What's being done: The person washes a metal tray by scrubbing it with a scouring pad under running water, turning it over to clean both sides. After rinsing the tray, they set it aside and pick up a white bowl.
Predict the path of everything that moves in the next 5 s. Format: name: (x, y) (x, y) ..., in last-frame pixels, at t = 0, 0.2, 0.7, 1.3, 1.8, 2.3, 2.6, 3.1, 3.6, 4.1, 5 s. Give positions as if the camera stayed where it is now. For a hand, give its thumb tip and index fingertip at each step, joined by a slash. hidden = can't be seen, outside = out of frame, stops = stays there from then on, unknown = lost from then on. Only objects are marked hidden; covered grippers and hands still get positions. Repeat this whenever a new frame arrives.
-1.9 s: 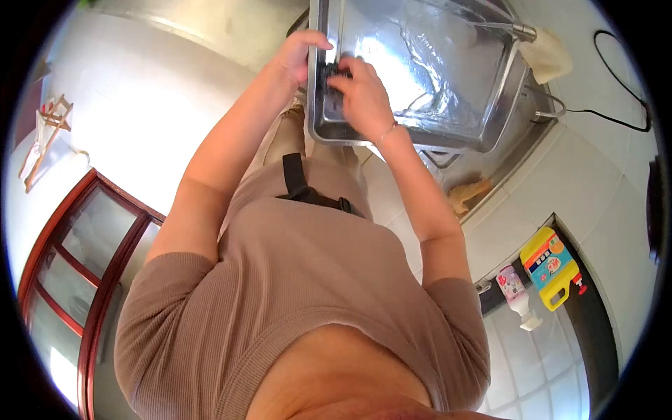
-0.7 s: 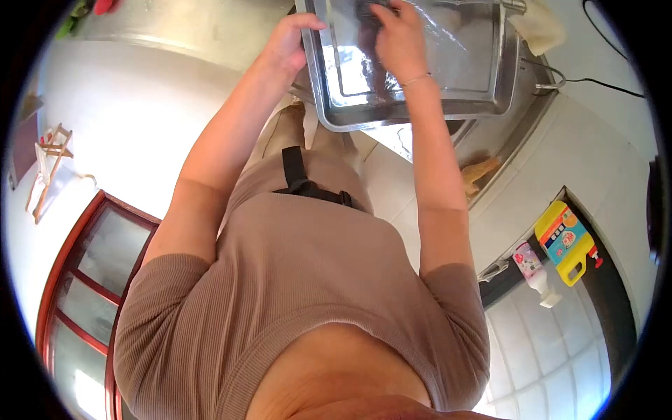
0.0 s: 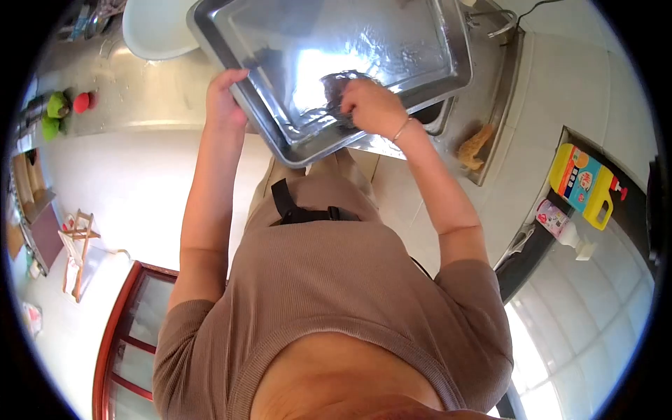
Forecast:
rectangular metal tray: (331, 55) (318, 57) (335, 69) (323, 47) (341, 23) (326, 24) (325, 33) (315, 38) (309, 50) (320, 41) (345, 65)
steel wool scouring pad: (346, 94) (391, 80) (336, 0) (384, 74) (338, 99) (386, 50) outside (373, 73) outside (401, 27) (407, 84)
left hand: (240, 68)/(254, 58) (231, 78)/(245, 64) (255, 90)/(264, 73) (246, 71)/(254, 55) (272, 41)/(269, 28) (255, 39)/(255, 26) (255, 42)/(253, 28) (247, 56)/(241, 29) (229, 89)/(228, 50) (249, 117)/(258, 42) (261, 59)/(275, 50)
right hand: (357, 106)/(349, 109) (401, 81)/(392, 77) (336, 3)/outside (397, 71)/(394, 67) (352, 97)/(343, 96) (399, 50)/(393, 43) outside (384, 72)/(378, 65) outside outside/(394, 4) (420, 69)/(414, 62)

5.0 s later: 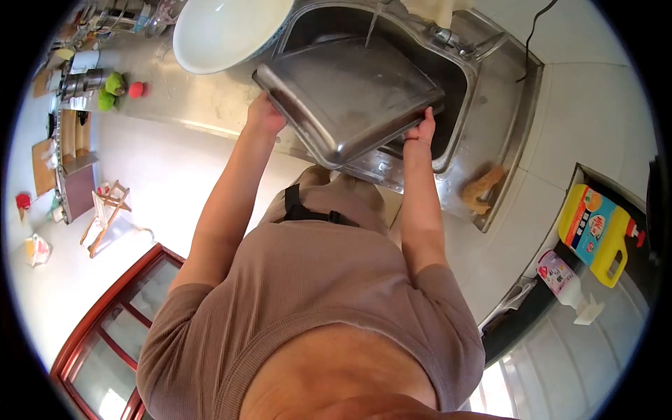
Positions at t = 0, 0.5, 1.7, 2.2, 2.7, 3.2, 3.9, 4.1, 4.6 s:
rectangular metal tray: (349, 97) (363, 84) (341, 76) (354, 80) (349, 79) (350, 89) (350, 83) (349, 76) (348, 77)
steel wool scouring pad: (408, 118) (413, 142) (367, 23) (309, 11) (306, 12) (304, 13) (309, 11) (331, 44) (320, 20)
left hand: (271, 86)/(285, 80) (297, 50)/(314, 48) (287, 47)/(303, 56) (302, 46)/(316, 61) (304, 51)/(316, 67) (303, 40)/(324, 43) (301, 31)/(333, 31) (292, 28)/(330, 26) (292, 35)/(330, 32)
right hand: (429, 105)/(422, 98) (413, 132)/(412, 135) (366, 32)/(362, 25) (325, 13)/(312, 5) (369, 31)/(365, 29) (324, 19)/(313, 16) (324, 26)/(315, 23) (335, 70)/(338, 70) (325, 42)/(324, 38)

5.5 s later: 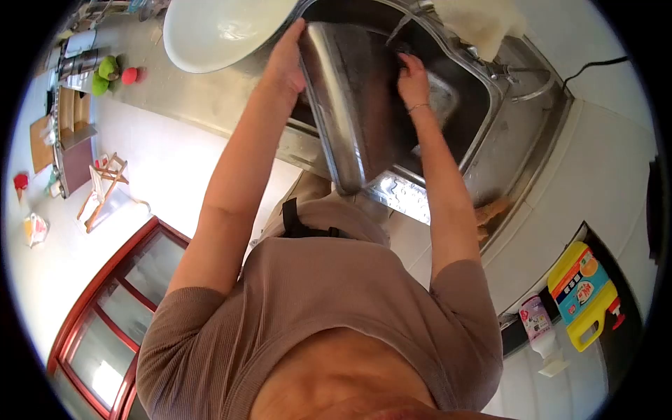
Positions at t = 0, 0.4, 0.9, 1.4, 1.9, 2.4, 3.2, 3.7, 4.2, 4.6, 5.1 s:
rectangular metal tray: (359, 105) (367, 104) (368, 115) (354, 110) (366, 124) (387, 109) (376, 96) (371, 104) stops
steel wool scouring pad: (402, 52) (392, 15) (339, 14) (359, 8) (329, 34) (390, 45) (370, 90) (353, 35) (374, 53) (378, 61) (387, 75)
left hand: (302, 21)/(321, 24) (327, 11)/(341, 17) (331, 59)/(340, 52) (305, 58)/(317, 48) (299, 22)/(331, 26) (370, 70)/(377, 65) (391, 138)/(394, 122) (380, 127)/(381, 116) (318, 39)/(334, 40) (315, 41)/(329, 38) (312, 44)/(326, 41)
right hand: (406, 66)/(401, 51) (396, 36)/(387, 18) (365, 17)/(350, 22) (381, 13)/(367, 10) (362, 42)/(337, 36) (403, 54)/(390, 32) (378, 112)/(367, 100) (369, 47)/(353, 33) (386, 68)/(371, 51) (393, 83)/(377, 67) (402, 88)/(388, 75)

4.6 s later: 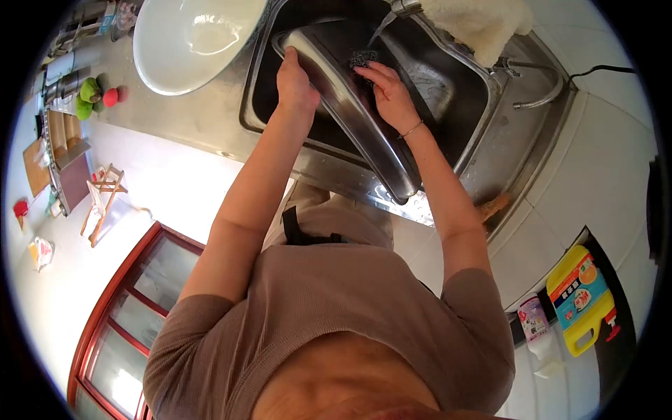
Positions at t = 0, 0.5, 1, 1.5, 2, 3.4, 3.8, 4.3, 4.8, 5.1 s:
rectangular metal tray: (359, 107) (357, 105) (350, 103) (358, 108) (355, 112) (382, 117) (350, 112) (345, 77) (316, 77) (319, 91)
steel wool scouring pad: (363, 61) (374, 74) (363, 32) (302, 35) (305, 55) (360, 64) (319, 35) (333, 0) (381, 41) (358, 59)
left hand: (291, 46)/(308, 40) (289, 49)/(304, 44) (284, 50)/(299, 44) (289, 43)/(307, 37) (287, 49)/(309, 41) (276, 24)/(331, 23) (296, 39)/(331, 35) (328, 86)/(339, 109) (289, 119)/(307, 120) (287, 101)/(311, 88)
right hand: (381, 83)/(363, 68) (392, 87)/(376, 74) (371, 44)/(359, 33) (330, 49)/(305, 40) (330, 78)/(302, 68) (380, 101)/(352, 81) (366, 78)/(322, 58) (364, 25)/(334, 15) (383, 31)/(385, 13) (361, 68)/(349, 45)

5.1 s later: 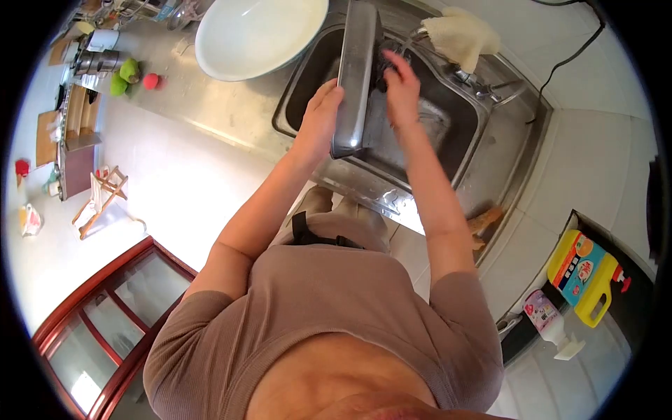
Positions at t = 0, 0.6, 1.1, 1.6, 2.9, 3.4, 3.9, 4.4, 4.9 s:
steel wool scouring pad: (384, 69) (361, 30) (378, 31) (364, 45) (373, 59) (370, 12) (364, 16) (365, 48) (385, 34)
left hand: (337, 84)/(352, 81) (334, 80)/(339, 84) (331, 83)/(328, 83) (339, 81)/(336, 84) (340, 49)/(338, 52) (345, 49)/(347, 58) (340, 45)/(340, 60) (329, 21)/(337, 32) (337, 31)/(346, 42)
right hand: (386, 75)/(379, 59) (349, 71)/(347, 63) (379, 37)/(376, 25) (365, 66)/(360, 48) (378, 69)/(375, 54) (371, 34)/(364, 20) (369, 21)/(362, 11) (363, 70)/(361, 51) (387, 50)/(384, 34)

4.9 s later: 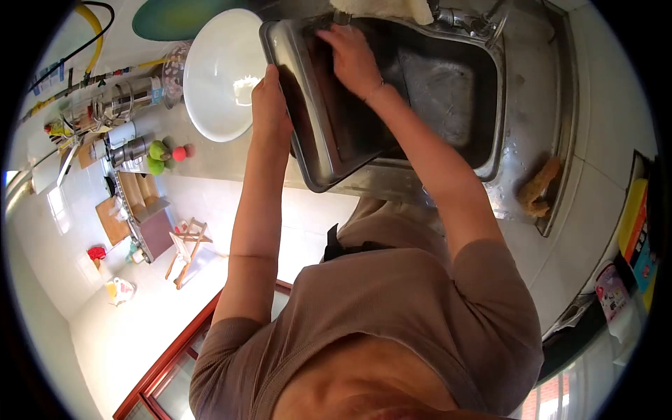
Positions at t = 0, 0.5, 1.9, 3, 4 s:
steel wool scouring pad: (323, 30) (338, 42) (401, 81) (315, 64) (396, 69)
right hand: (338, 44)/(323, 31) (352, 50)/(338, 36) (402, 91)/(399, 76) (332, 84)/(312, 68) (393, 83)/(387, 67)

